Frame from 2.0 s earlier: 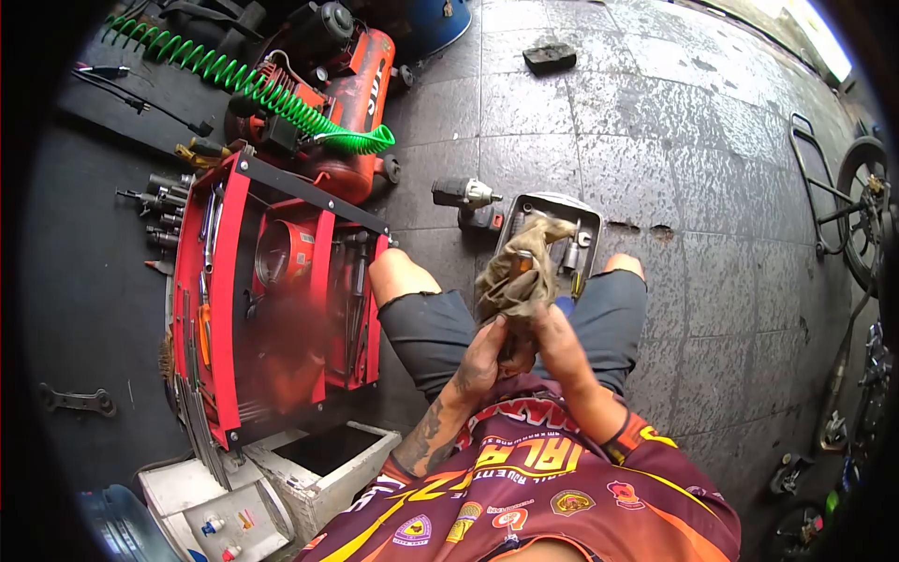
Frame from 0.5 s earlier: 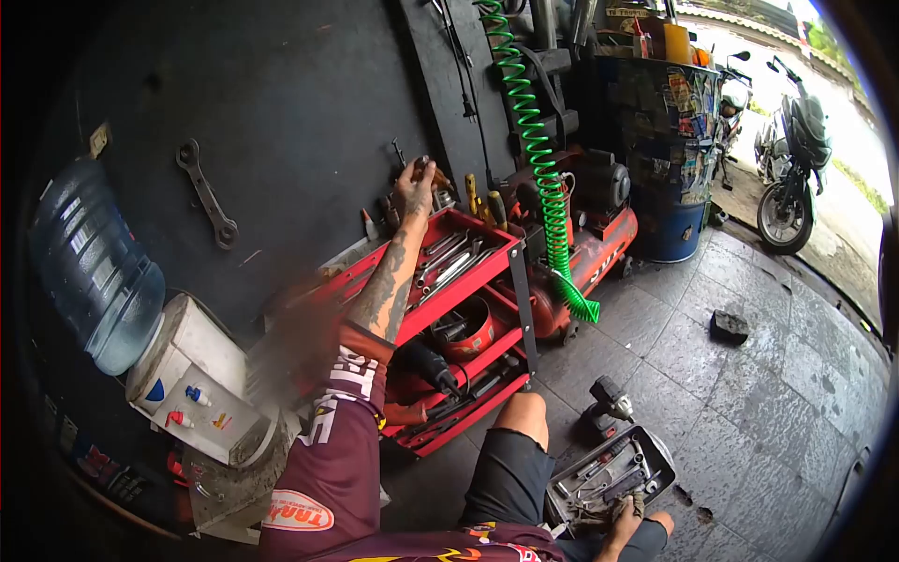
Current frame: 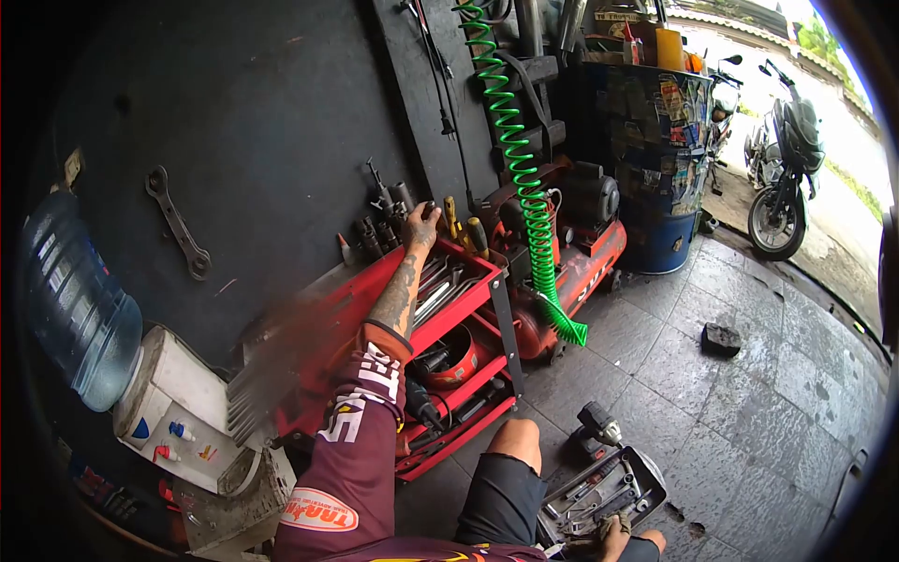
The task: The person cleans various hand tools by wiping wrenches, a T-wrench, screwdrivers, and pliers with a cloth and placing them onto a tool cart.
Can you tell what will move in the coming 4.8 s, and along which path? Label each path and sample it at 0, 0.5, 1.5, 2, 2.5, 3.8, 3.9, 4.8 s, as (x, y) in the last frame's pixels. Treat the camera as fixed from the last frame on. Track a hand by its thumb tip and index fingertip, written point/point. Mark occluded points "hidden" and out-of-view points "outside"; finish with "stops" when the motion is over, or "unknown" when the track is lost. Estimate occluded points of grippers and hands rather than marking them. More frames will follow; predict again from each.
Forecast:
dirty beige cloth: (614, 527) (611, 527) (628, 516) (606, 489) (612, 494) (608, 506) (600, 509) (589, 539)
thick red and black screwdriver: hidden hidden (609, 472) hidden hidden (605, 474) (601, 471) (606, 496)
left hand: (438, 207)/(431, 203) (429, 210)/(429, 212) (422, 211)/(414, 188) (437, 448)/(447, 417) (513, 514)/(521, 500) (618, 446)/(620, 456) (617, 442)/(619, 459) (642, 488)/(627, 519)
right hand: (614, 517)/(615, 510) (614, 516)/(610, 518) (631, 510)/(628, 513) (586, 467)/(596, 476) (596, 474)/(603, 481) (594, 507)/(600, 493) (587, 506)/(588, 501) (580, 530)/(575, 534)

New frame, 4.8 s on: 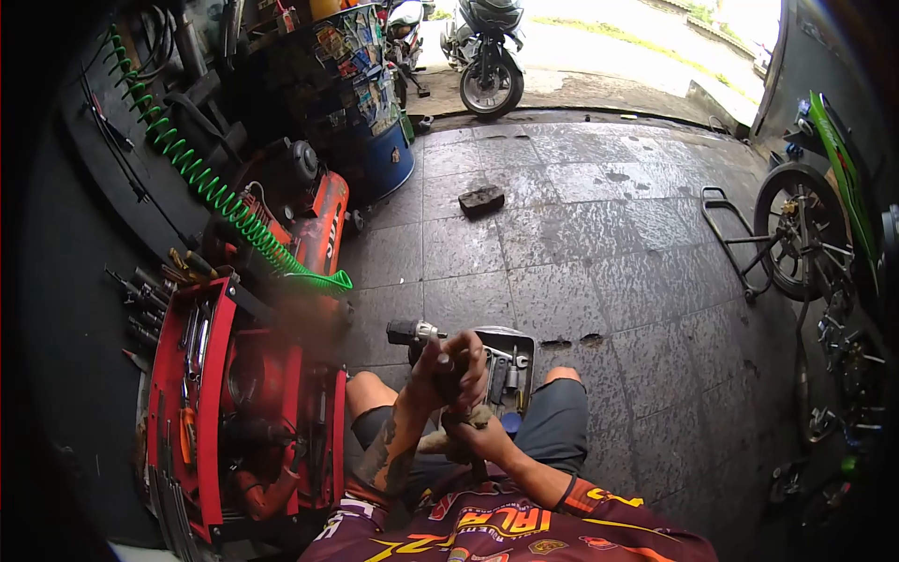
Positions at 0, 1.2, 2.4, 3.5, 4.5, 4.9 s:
dirty beige cloth: (468, 421) (492, 407) (511, 370) (513, 360) (511, 381) (475, 388)
thick red and black screwdriver: (448, 379) (441, 367) (374, 322) (535, 373) (457, 357) (497, 369)
left hand: (428, 347)/(447, 380) (431, 348)/(472, 345) (385, 357)/(391, 345) (500, 411)/(496, 417) (454, 397)/(464, 406) (479, 413)/(480, 438)
right hand: (449, 421)/(451, 427) (476, 420)/(482, 411) (510, 380)/(502, 359) (574, 360)/(551, 348) (532, 371)/(517, 370) (492, 398)/(483, 387)

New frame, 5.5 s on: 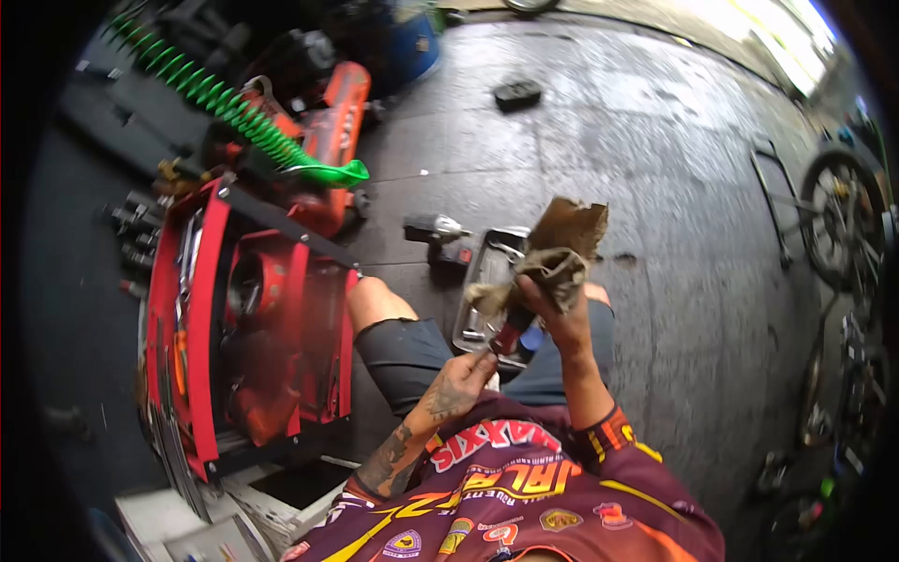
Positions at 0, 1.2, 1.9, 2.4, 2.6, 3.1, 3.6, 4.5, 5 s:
dirty beige cloth: (553, 260) (521, 300) (520, 298) (522, 300) (523, 298) (545, 282) (525, 274) (522, 248) (519, 270)
thick red and black screwdriver: (513, 326) (148, 152) (157, 160) (182, 160) (179, 160) (192, 167) stops
left hand: (493, 359)/(497, 364) (163, 145)/(160, 156) (176, 151)/(174, 162) (199, 147)/(179, 159) (192, 143)/(172, 152) (141, 213)/(159, 187) (306, 371)/(313, 352) (445, 307)/(453, 301) (500, 305)/(503, 313)
right hand: (525, 285)/(531, 269) (526, 287)/(525, 286) (525, 285)/(525, 285) (526, 284)/(527, 285) (526, 284)/(525, 288) (558, 274)/(555, 276) (515, 302)/(532, 287) (510, 269)/(517, 258) (515, 283)/(514, 279)

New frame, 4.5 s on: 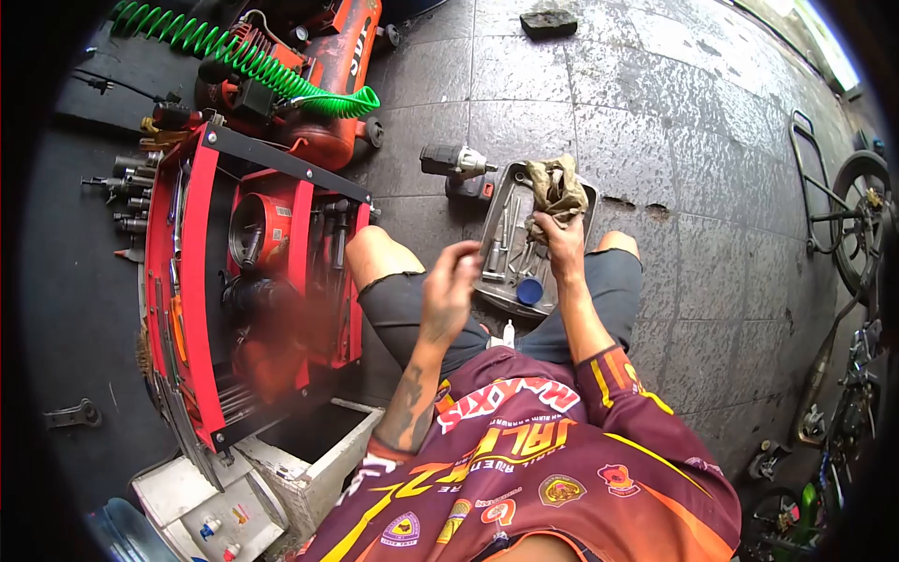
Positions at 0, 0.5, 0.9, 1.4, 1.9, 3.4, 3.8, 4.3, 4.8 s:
dirty beige cloth: (556, 191) (556, 219) (559, 231) (542, 233) (634, 223) (544, 287) (538, 292) (536, 289) (505, 279)
slim yellow and black screwdriver: hidden (548, 230) (548, 277) (525, 285) (518, 264) (513, 260) hidden hidden hidden
left hand: (469, 257)/(478, 248) (530, 256)/(533, 265) (530, 306)/(529, 324) (520, 303)/(516, 295) (506, 292)/(514, 315) (509, 259)/(518, 250) (514, 277)/(515, 259) (507, 308)/(502, 300) (457, 300)/(456, 285)
right hand: (541, 213)/(549, 201) (551, 234)/(549, 228) (594, 215)/(580, 222) (521, 252)/(525, 251) (644, 219)/(613, 212) (508, 295)/(504, 278) (511, 300)/(505, 279) (534, 278)/(522, 273) (498, 296)/(490, 268)

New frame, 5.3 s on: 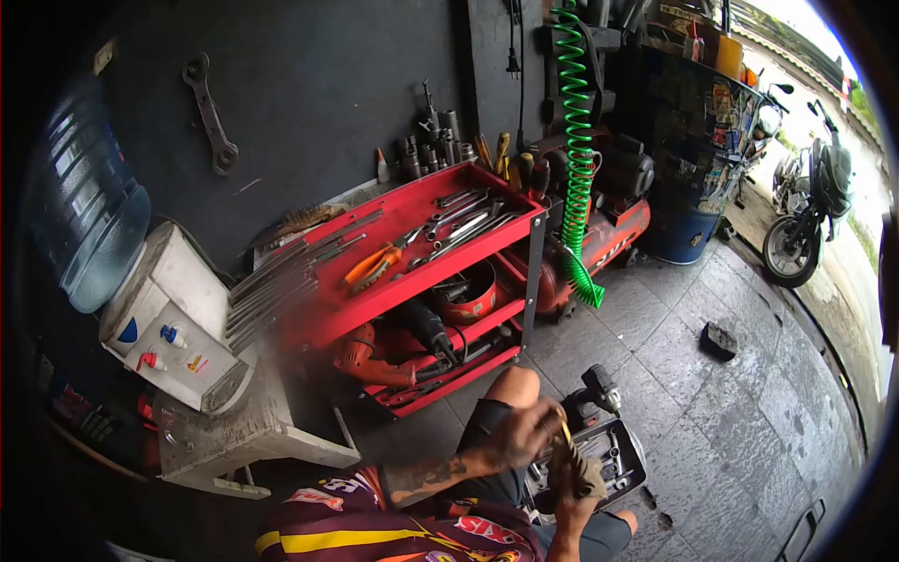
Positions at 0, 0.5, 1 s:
dirty beige cloth: (580, 473) (611, 501) (608, 493)
slim yellow and black screwdriver: (566, 433) (467, 130) (489, 153)
left hand: (561, 419)/(559, 423) (466, 121)/(460, 124) (496, 147)/(489, 148)
right hand: (572, 467)/(572, 461) (613, 492)/(621, 487) (612, 485)/(617, 478)

